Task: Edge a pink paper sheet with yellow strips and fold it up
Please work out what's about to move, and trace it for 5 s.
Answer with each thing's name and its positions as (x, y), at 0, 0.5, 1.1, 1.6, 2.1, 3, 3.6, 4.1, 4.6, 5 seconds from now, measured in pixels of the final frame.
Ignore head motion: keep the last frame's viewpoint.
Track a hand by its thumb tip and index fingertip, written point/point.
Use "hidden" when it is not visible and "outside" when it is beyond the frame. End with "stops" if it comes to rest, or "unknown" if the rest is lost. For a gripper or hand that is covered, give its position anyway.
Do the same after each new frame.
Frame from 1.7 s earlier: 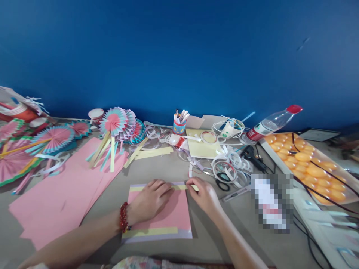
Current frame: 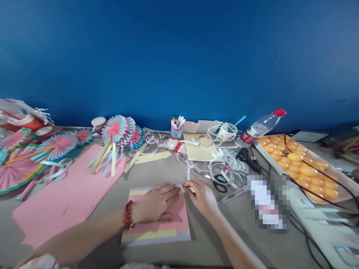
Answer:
yellow paper strip: (185, 190) (185, 188) (179, 188) (178, 189) stops
left hand: (176, 223)/(181, 195) (177, 217)/(183, 197) (174, 192)/(176, 194) (168, 194)/(182, 189) stops

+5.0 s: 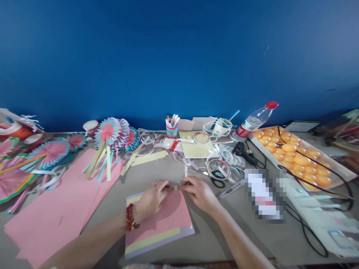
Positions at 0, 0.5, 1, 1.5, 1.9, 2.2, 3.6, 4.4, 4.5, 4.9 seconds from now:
pink paper sheet with yellow and lilac edging: (159, 217) (160, 217) (159, 217) (159, 217) (158, 216) (159, 215) (158, 199) stops
yellow paper strip: (174, 188) (174, 189) (171, 188) (169, 192) (190, 177) (194, 179) (203, 189) (186, 204) (184, 204) (187, 209)
left hand: (168, 194)/(176, 191) (168, 194)/(175, 191) (168, 194)/(175, 191) (170, 194)/(177, 185) (174, 198)/(180, 183) (176, 202)/(180, 190) (175, 189)/(181, 181) (182, 203)/(179, 208) (184, 204)/(180, 208) (171, 218)/(177, 215)
right hand: (188, 189)/(177, 189) (187, 191)/(178, 189) (186, 194)/(177, 187) (183, 195)/(178, 176) (183, 182)/(181, 180) (194, 176)/(195, 176) (206, 186)/(204, 187) (190, 204)/(186, 199) (187, 203)/(186, 204) (190, 206)/(192, 209)

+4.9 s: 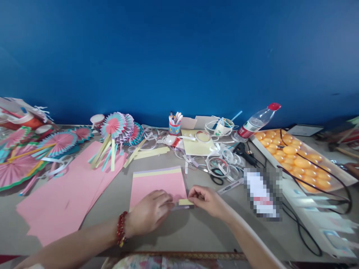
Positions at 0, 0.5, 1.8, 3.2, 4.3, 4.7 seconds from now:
left hand: (170, 208)/(176, 206) (169, 212)/(175, 209) (170, 213)/(178, 205) (170, 213)/(177, 205) (169, 215)/(179, 205) (178, 222)/(186, 209)

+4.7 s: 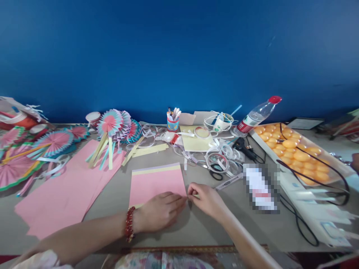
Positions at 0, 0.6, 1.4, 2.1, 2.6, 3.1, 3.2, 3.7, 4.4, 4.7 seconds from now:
yellow paper strip: (190, 197) (181, 197) (179, 202) (179, 204) (179, 204) (179, 204) (179, 204) (180, 204) (177, 205) (177, 203)
left hand: (177, 219)/(185, 205) (178, 213)/(185, 205) (172, 201)/(178, 205) (169, 204)/(178, 208) (169, 205)/(178, 208) (169, 204)/(177, 207) (169, 204)/(177, 207) (169, 204)/(177, 207) (169, 203)/(177, 207) (170, 202)/(178, 203)
right hand: (191, 196)/(190, 197) (186, 188)/(187, 199) (188, 202)/(184, 199) (193, 216)/(184, 206) (193, 215)/(184, 207) (193, 214)/(184, 207) (193, 214)/(184, 207) (191, 212)/(183, 206) (183, 222)/(180, 202) (190, 216)/(184, 196)

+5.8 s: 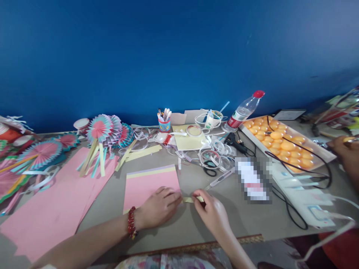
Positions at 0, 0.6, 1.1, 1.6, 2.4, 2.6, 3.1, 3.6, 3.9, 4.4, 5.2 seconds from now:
pink paper sheet with yellow and lilac edging: (152, 191) (152, 191) (152, 191) (152, 191) (152, 191) (152, 191) (152, 191) (152, 191) (152, 191) (152, 191) (145, 191)
yellow paper strip: (193, 200) (201, 202) (195, 171) (191, 162) (193, 163) (193, 163) (190, 152) (178, 181) hidden hidden hidden
black-handled scissors: (205, 167) (205, 167) (205, 167) (205, 167) (208, 169) (205, 167) (209, 161) (178, 172) (181, 177) (184, 174) (183, 174)
left hand: (176, 208)/(183, 200) (175, 208)/(183, 200) (176, 215)/(182, 201) (171, 205)/(174, 197) (177, 211)/(176, 199) (176, 212)/(176, 198) (175, 211)/(173, 197) (178, 168)/(181, 167) (178, 176)/(182, 169) (174, 217)/(172, 183) (169, 207)/(173, 194)
right hand: (196, 197)/(193, 199) (205, 200)/(202, 200) (202, 174)/(197, 172) (201, 173)/(195, 170) (214, 168)/(211, 170) (212, 170)/(207, 170) (214, 161)/(212, 161) (179, 176)/(181, 171) (177, 184)/(178, 175) (179, 182)/(181, 176) (186, 175)/(178, 177)

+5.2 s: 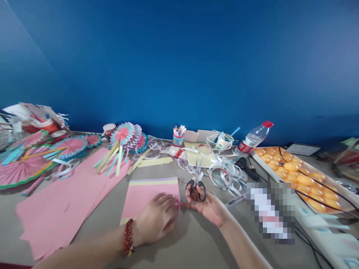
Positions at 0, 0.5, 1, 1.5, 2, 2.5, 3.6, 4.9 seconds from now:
pink paper sheet with yellow and lilac edging: (151, 201) (152, 187) (170, 207) (171, 210) stops
black-handled scissors: (197, 183) (201, 182) (194, 192) (196, 192) (194, 193) stops
left hand: (175, 222)/(181, 208) (153, 166)/(156, 170) (178, 174)/(176, 177) (181, 177)/(180, 178) stops
right hand: (199, 187)/(189, 189) (201, 192)/(195, 188) (200, 203)/(196, 207) (201, 200)/(195, 207) (193, 204)/(190, 210) (192, 202)/(192, 209) (190, 204)/(192, 210) (191, 200)/(195, 209)

